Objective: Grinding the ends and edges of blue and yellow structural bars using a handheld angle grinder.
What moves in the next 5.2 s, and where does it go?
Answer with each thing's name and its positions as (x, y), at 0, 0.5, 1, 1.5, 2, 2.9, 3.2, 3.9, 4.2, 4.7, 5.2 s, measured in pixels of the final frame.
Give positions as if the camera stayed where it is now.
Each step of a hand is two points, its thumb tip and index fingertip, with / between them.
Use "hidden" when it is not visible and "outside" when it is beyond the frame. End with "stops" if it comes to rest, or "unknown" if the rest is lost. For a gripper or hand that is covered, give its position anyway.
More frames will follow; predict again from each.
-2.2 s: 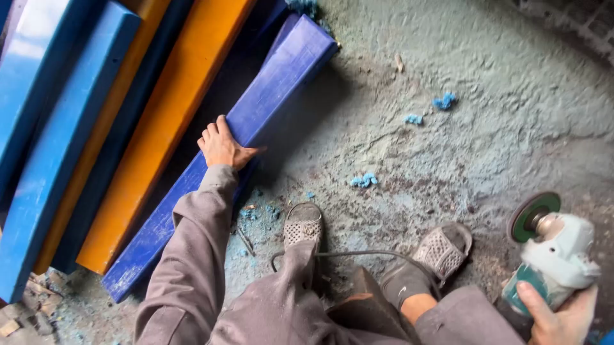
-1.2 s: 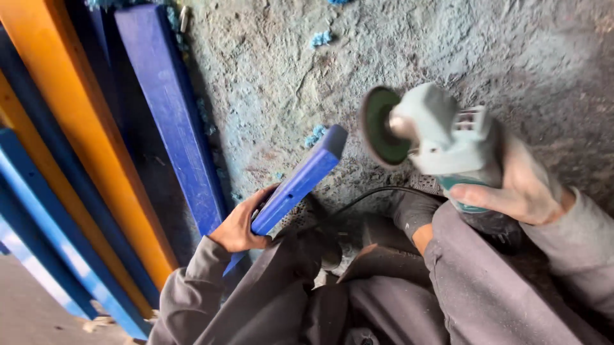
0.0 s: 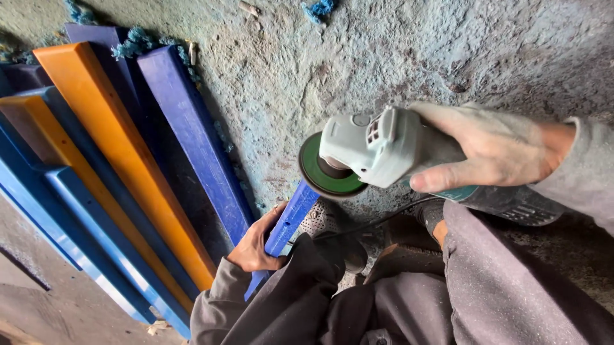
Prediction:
dark blue bar: (290, 218) (289, 212) (288, 210) (286, 215) (294, 176) (297, 143) (300, 137) (297, 118) (299, 115) (301, 117) (307, 114)
angle grinder: (422, 158) (429, 137) (425, 122) (412, 148) (485, 114) (548, 94) (521, 92) (361, 123) (484, 26) (453, 53) (501, 38)
left hand: (285, 257)/(288, 201) (282, 258)/(285, 203) (281, 261)/(288, 207) (284, 261)/(293, 213) (293, 226)/(295, 173) (272, 180)/(266, 157) (276, 169)/(272, 151) (289, 138)/(282, 127) (288, 139)/(279, 128) (292, 138)/(285, 127) (296, 138)/(288, 124)
right hand: (425, 185)/(403, 120) (424, 159)/(415, 104) (418, 146)/(418, 94) (424, 164)/(389, 112) (485, 153)/(477, 89) (541, 127)/(525, 92) (505, 127)/(522, 70) (371, 152)/(380, 96) (462, 67)/(513, 12) (435, 94)/(483, 44) (478, 80)/(532, 28)

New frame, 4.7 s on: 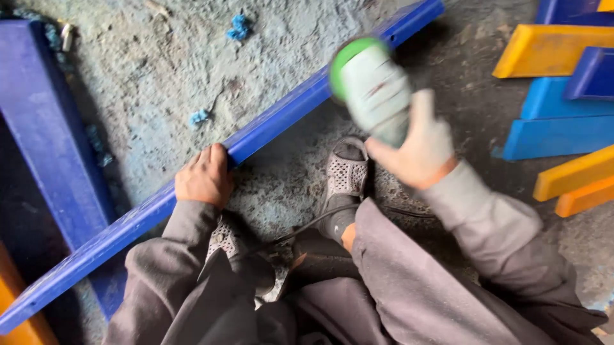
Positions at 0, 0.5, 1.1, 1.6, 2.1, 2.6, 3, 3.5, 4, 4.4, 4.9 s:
dark blue bar: (238, 147) (245, 144) (246, 143) (245, 143) (242, 140) (249, 138) (264, 92) (192, 124) (165, 133) (144, 153) (121, 176)
angle grinder: (384, 105) (419, 97) (339, 143) (469, 66) (468, 30) (512, 69) (451, 78) (400, 23) (332, 31) (189, 153) (153, 177)
left hand: (228, 168)/(220, 157) (233, 168)/(224, 154) (233, 165)/(225, 152) (233, 166)/(226, 153) (233, 162)/(222, 152) (229, 161)/(220, 147) (240, 112)/(240, 90) (105, 225)/(78, 218) (90, 212)/(81, 214) (75, 214)/(77, 215) (70, 214)/(72, 214)
right hand: (369, 139)/(406, 101) (402, 129)/(440, 93) (342, 175)/(364, 130) (445, 93)/(492, 60) (443, 64)/(492, 32) (485, 93)/(528, 60) (435, 108)/(463, 68) (389, 62)/(422, 6) (319, 59)/(354, 17) (199, 184)/(202, 139) (172, 208)/(160, 159)

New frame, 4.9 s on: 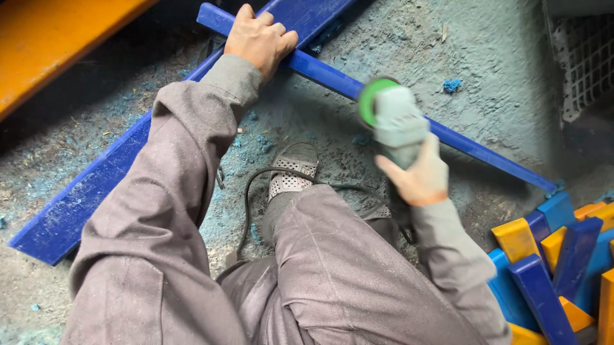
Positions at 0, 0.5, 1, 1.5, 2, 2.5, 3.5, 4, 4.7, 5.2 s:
dark blue bar: (353, 89) (391, 106) (385, 103) (399, 109) (416, 117) (372, 104) (361, 118) (352, 112) stops
angle grinder: (400, 134) (501, 196) (346, 109) (513, 202) (392, 128) (479, 177) (264, 84) (319, 125) (246, 76) (246, 81)
left hand: (282, 43)/(282, 45) (289, 50)/(287, 53) (280, 46)/(284, 45) (291, 54)/(292, 53) (286, 53)/(287, 52) (263, 54)/(266, 53) (214, 65)/(208, 42) (212, 63)/(206, 41) (218, 66)/(212, 37) (214, 64)/(217, 36)
right hand: (379, 159)/(417, 134) (474, 202)/(509, 203) (329, 140)/(367, 115) (487, 207)/(524, 211) (375, 154)/(411, 134) (456, 185)/(487, 183) (254, 118)/(284, 78) (306, 157)/(336, 115) (241, 116)/(269, 75) (240, 117)/(270, 78)

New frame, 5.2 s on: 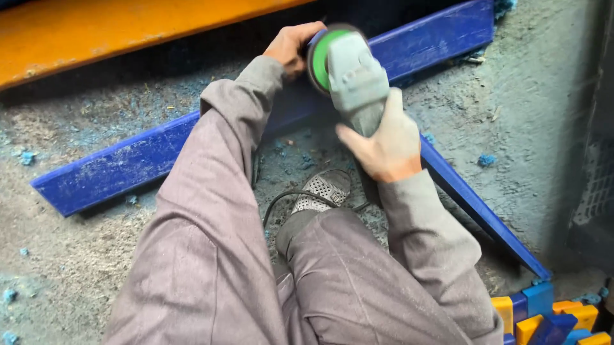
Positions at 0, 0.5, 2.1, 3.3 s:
dark blue bar: (428, 155) (409, 138) (489, 208) (435, 220)
angle grinder: (360, 96) (439, 205) outside outside
left hand: (312, 63)/(330, 40) (318, 66)/(326, 44) (412, 106)/(429, 82) (413, 224)/(452, 206)
right hand: (340, 126)/(382, 101) (415, 217)/(449, 204) outside outside

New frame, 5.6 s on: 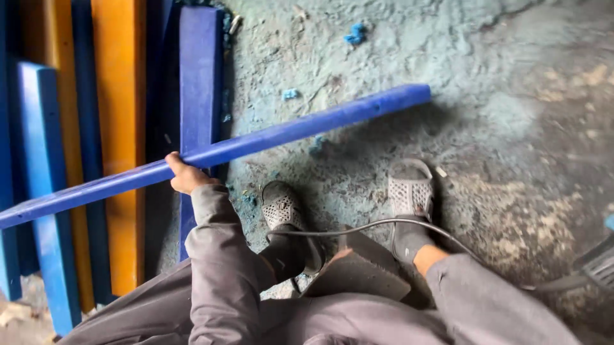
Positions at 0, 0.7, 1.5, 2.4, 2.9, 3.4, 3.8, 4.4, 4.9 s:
dark blue bar: (230, 149) (233, 153) (329, 190) (330, 199) (330, 201) (327, 200) (323, 201) (398, 125) (335, 170)
angle grinder: (600, 264) (522, 201) (509, 184) (445, 167) (451, 165) (442, 166) (420, 165) (536, 166) (559, 187)
left hand: (167, 153)/(182, 153) (320, 146)/(288, 100) (331, 205)/(317, 192) (333, 215)/(316, 209) (331, 219)/(313, 212) (330, 220)/(310, 214) (329, 217)/(309, 212) (380, 146)/(382, 126) (321, 181)/(325, 157)
right hand: outside/(601, 145) (516, 215)/(512, 188) (501, 204)/(488, 172) (453, 199)/(432, 156) (445, 188)/(436, 154) (436, 186)/(425, 156) (423, 188)/(407, 150) (528, 176)/(522, 153) (549, 197)/(554, 168)

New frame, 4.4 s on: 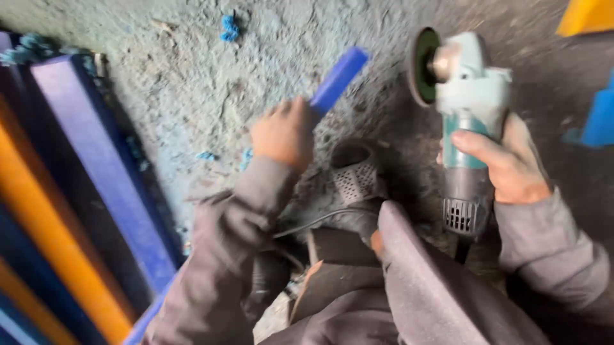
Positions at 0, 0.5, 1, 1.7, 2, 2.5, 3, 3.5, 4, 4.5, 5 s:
dark blue bar: (321, 101) (274, 160) (248, 131) (247, 118) (252, 111) (245, 107) (237, 114) (251, 106) (247, 109) (250, 100) (257, 100)
angle grinder: (468, 125) (496, 142) (433, 122) (351, 89) outside (375, 64) (337, 96) outside outside (366, 43) outside
left hand: (308, 128)/(304, 106) (262, 175)/(259, 149) (215, 161)/(208, 140) (220, 144)/(210, 133) (223, 140)/(213, 131) (220, 129)/(211, 123) (221, 131)/(209, 121) (224, 134)/(213, 128) (220, 135)/(210, 135) (218, 135)/(207, 141) (222, 132)/(213, 134)
right hand: (459, 140)/(455, 109) (486, 158)/(490, 120) (405, 145)/(441, 87) (345, 121)/(371, 77) (476, 15)/outside (363, 103)/(402, 58) (337, 129)/(362, 88) (456, 28)/outside (463, 12)/outside (368, 76)/(392, 26) outside

